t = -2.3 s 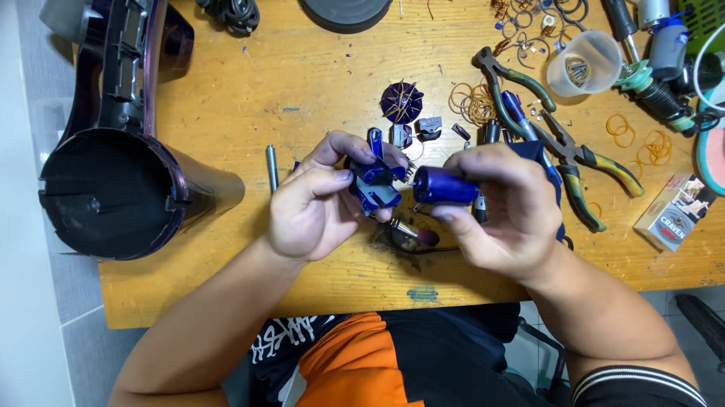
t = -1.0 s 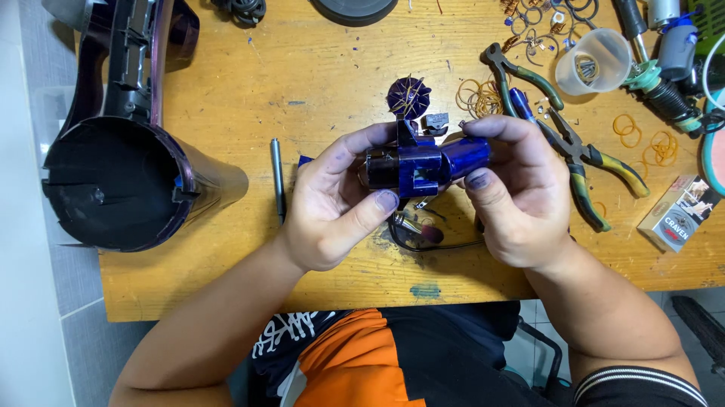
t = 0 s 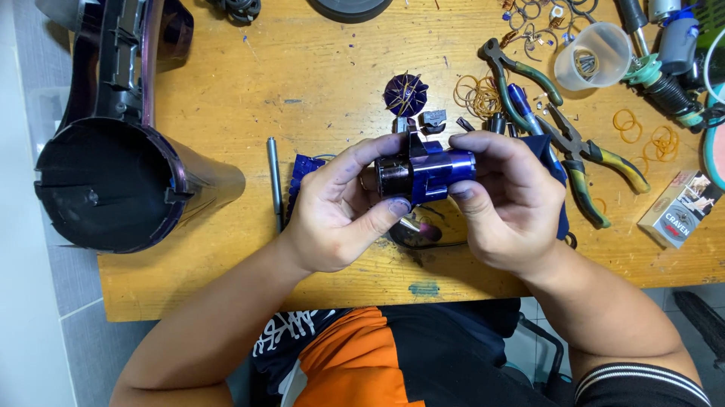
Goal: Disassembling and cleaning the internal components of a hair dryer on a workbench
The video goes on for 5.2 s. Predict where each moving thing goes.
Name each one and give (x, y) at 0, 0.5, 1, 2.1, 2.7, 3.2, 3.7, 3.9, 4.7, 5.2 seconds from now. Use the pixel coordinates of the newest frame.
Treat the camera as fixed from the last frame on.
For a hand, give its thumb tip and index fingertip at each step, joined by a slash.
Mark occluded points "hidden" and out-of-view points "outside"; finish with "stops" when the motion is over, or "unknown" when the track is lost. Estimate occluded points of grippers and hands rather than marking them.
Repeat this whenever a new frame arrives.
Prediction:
blue and black plastic motor housing: (410, 174) (410, 167) (407, 167) (416, 181) (414, 181) (415, 184) (416, 187) (420, 191) (422, 191) (411, 168)
left hand: (401, 209)/(398, 145) (394, 198)/(390, 136) (397, 201)/(385, 136) (420, 196)/(404, 156) (421, 195)/(406, 153) (418, 196)/(407, 158) (423, 196)/(409, 158) (423, 198)/(413, 161) (426, 204)/(416, 162) (415, 191)/(402, 136)
right hand: (460, 187)/(464, 141) (457, 184)/(456, 139) (448, 182)/(459, 144) (434, 178)/(418, 157) (434, 180)/(419, 149) (436, 185)/(421, 154) (439, 185)/(409, 166) (442, 188)/(404, 162) (445, 189)/(413, 170) (453, 193)/(431, 149)

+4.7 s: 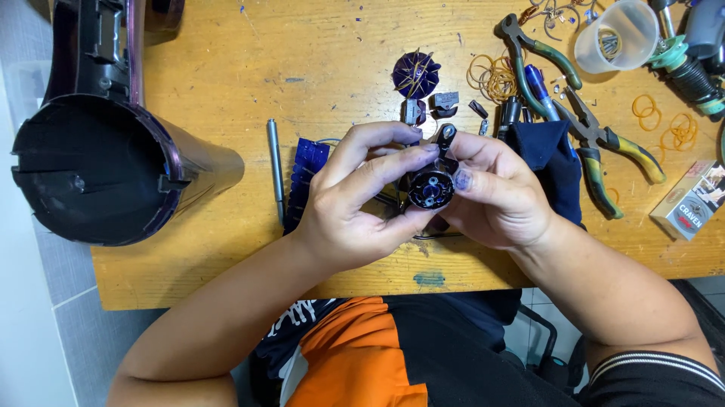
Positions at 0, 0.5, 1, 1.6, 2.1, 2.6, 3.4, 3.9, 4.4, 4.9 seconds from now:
blue and black plastic motor housing: (433, 182) (422, 157) (395, 162) (404, 170) (410, 172) (416, 167) (434, 174) (438, 192) (444, 208) (439, 206)
blue cylindrical motor: hidden hidden (396, 159) (407, 174) (413, 176) (426, 168) hidden hidden hidden hidden
left hand: (436, 196)/(428, 150) (426, 182)/(414, 122) (367, 144)/(414, 122) (374, 156)/(421, 124) (380, 161)/(423, 124) (386, 164)/(411, 133) (440, 200)/(423, 146) (450, 211)/(434, 163) (454, 228)/(444, 178) (443, 232)/(438, 176)
right hand: (458, 181)/(423, 158) (466, 184)/(443, 136) (450, 211)/(465, 183) (441, 214)/(480, 184) (420, 219)/(486, 162) (436, 214)/(493, 147) (463, 168)/(444, 115) (454, 180)/(415, 133) (466, 192)/(418, 126) (465, 195)/(433, 161)

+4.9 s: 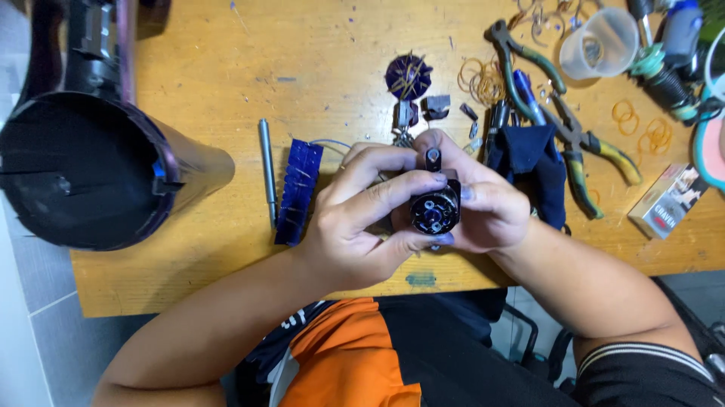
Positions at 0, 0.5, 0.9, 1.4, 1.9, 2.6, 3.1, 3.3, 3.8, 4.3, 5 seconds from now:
blue and black plastic motor housing: (435, 206) (437, 208) (438, 211) (441, 213) (440, 217) (438, 219) (442, 224) (440, 220) (439, 220) (433, 214) (439, 218)
left hand: (439, 232)/(435, 177) (438, 238)/(440, 178) (444, 236)/(444, 182) (449, 236)/(445, 185) (444, 240)/(448, 190) (434, 245)/(444, 190) (435, 246)/(450, 197) (436, 241)/(446, 193) (432, 245)/(447, 197) (434, 245)/(440, 191) (442, 238)/(450, 193)
right hand: (461, 195)/(428, 162) (467, 211)/(428, 141) (465, 203)/(420, 125) (461, 201)/(411, 145) (464, 203)/(407, 121) (465, 213)/(421, 126) (468, 220)/(429, 127) (465, 213)/(421, 122) (464, 225)/(426, 125) (464, 215)/(416, 116) (465, 208)/(409, 122)

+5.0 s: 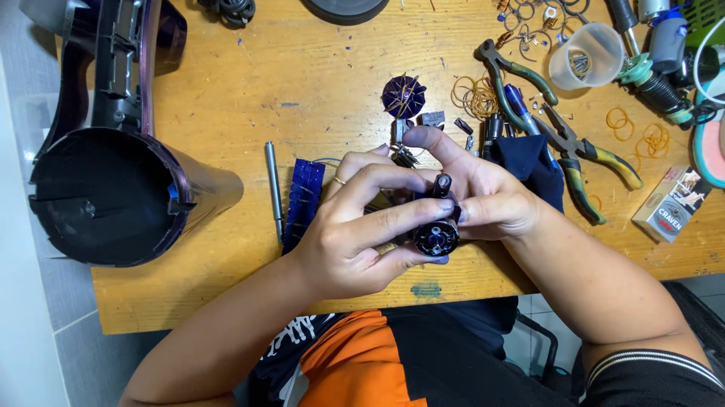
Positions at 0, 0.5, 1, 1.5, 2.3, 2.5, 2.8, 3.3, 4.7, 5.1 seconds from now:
blue and black plastic motor housing: (436, 228) (446, 242) (441, 243) (436, 247) (440, 254) (437, 246) (437, 242) (431, 230) (425, 211) (426, 210)
left hand: (439, 247)/(443, 204) (448, 262)/(451, 219) (442, 267)/(448, 222) (431, 275)/(444, 223) (437, 279)/(454, 234) (441, 267)/(449, 226) (441, 261)/(449, 223) (436, 250)/(441, 206) (427, 223)/(432, 187) (425, 226)/(432, 183)
right hand: (460, 218)/(405, 139) (461, 231)/(411, 158) (464, 238)/(421, 161) (461, 250)/(441, 175) (461, 248)/(436, 172) (458, 241)/(432, 160) (457, 234)/(427, 163) (452, 221)/(425, 145) (463, 208)/(429, 193) (457, 198)/(435, 195)

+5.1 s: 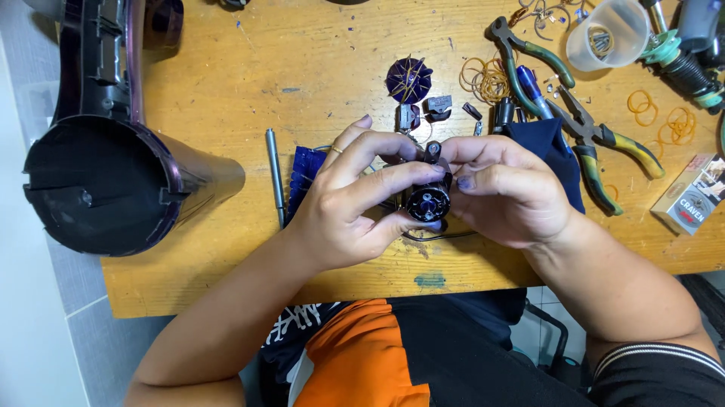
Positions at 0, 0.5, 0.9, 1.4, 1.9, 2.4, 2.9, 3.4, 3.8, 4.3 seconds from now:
blue and black plastic motor housing: (428, 197) (419, 190) (424, 174) (433, 181) (434, 189) (433, 209) (427, 187) (425, 171) (430, 164) (419, 158)
left hand: (428, 213)/(435, 169) (421, 220)/(422, 163) (412, 201)/(415, 149) (419, 204)/(425, 157) (423, 210)/(428, 166) (440, 231)/(434, 182) (433, 209)/(425, 160) (424, 205)/(426, 147) (402, 188)/(422, 149) (397, 182)/(409, 147)
right hand: (461, 184)/(438, 181) (455, 179)/(437, 171) (467, 185)/(459, 134) (461, 190)/(454, 117) (462, 196)/(453, 123) (456, 201)/(419, 124) (457, 182)/(430, 110) (449, 184)/(457, 101) (449, 185)/(474, 107) (450, 177)/(485, 82)

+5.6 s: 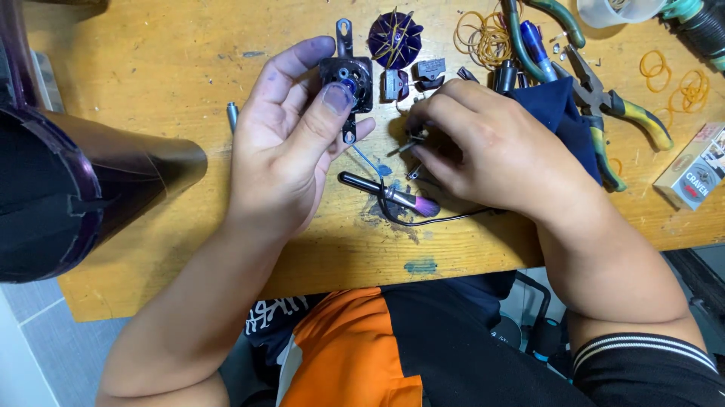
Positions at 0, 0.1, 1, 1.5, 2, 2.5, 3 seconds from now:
blue and black plastic motor housing: (346, 85) (347, 84) (357, 91) (338, 98) (377, 123) (387, 126) (387, 126)
clump of metal screws and bits: (417, 138) (418, 138) (429, 114) (446, 103) (457, 98) (446, 119) (425, 122)
left hand: (339, 96)/(327, 49) (339, 94)/(327, 48) (349, 98)/(345, 53) (373, 127)/(353, 58) (385, 149)/(380, 93) (381, 172)/(366, 110) (364, 293)/(355, 234)
right hand: (414, 147)/(418, 120) (417, 154)/(420, 119) (433, 128)/(441, 92) (466, 112)/(463, 43) (482, 104)/(462, 53) (469, 129)/(466, 85) (444, 131)/(444, 96)

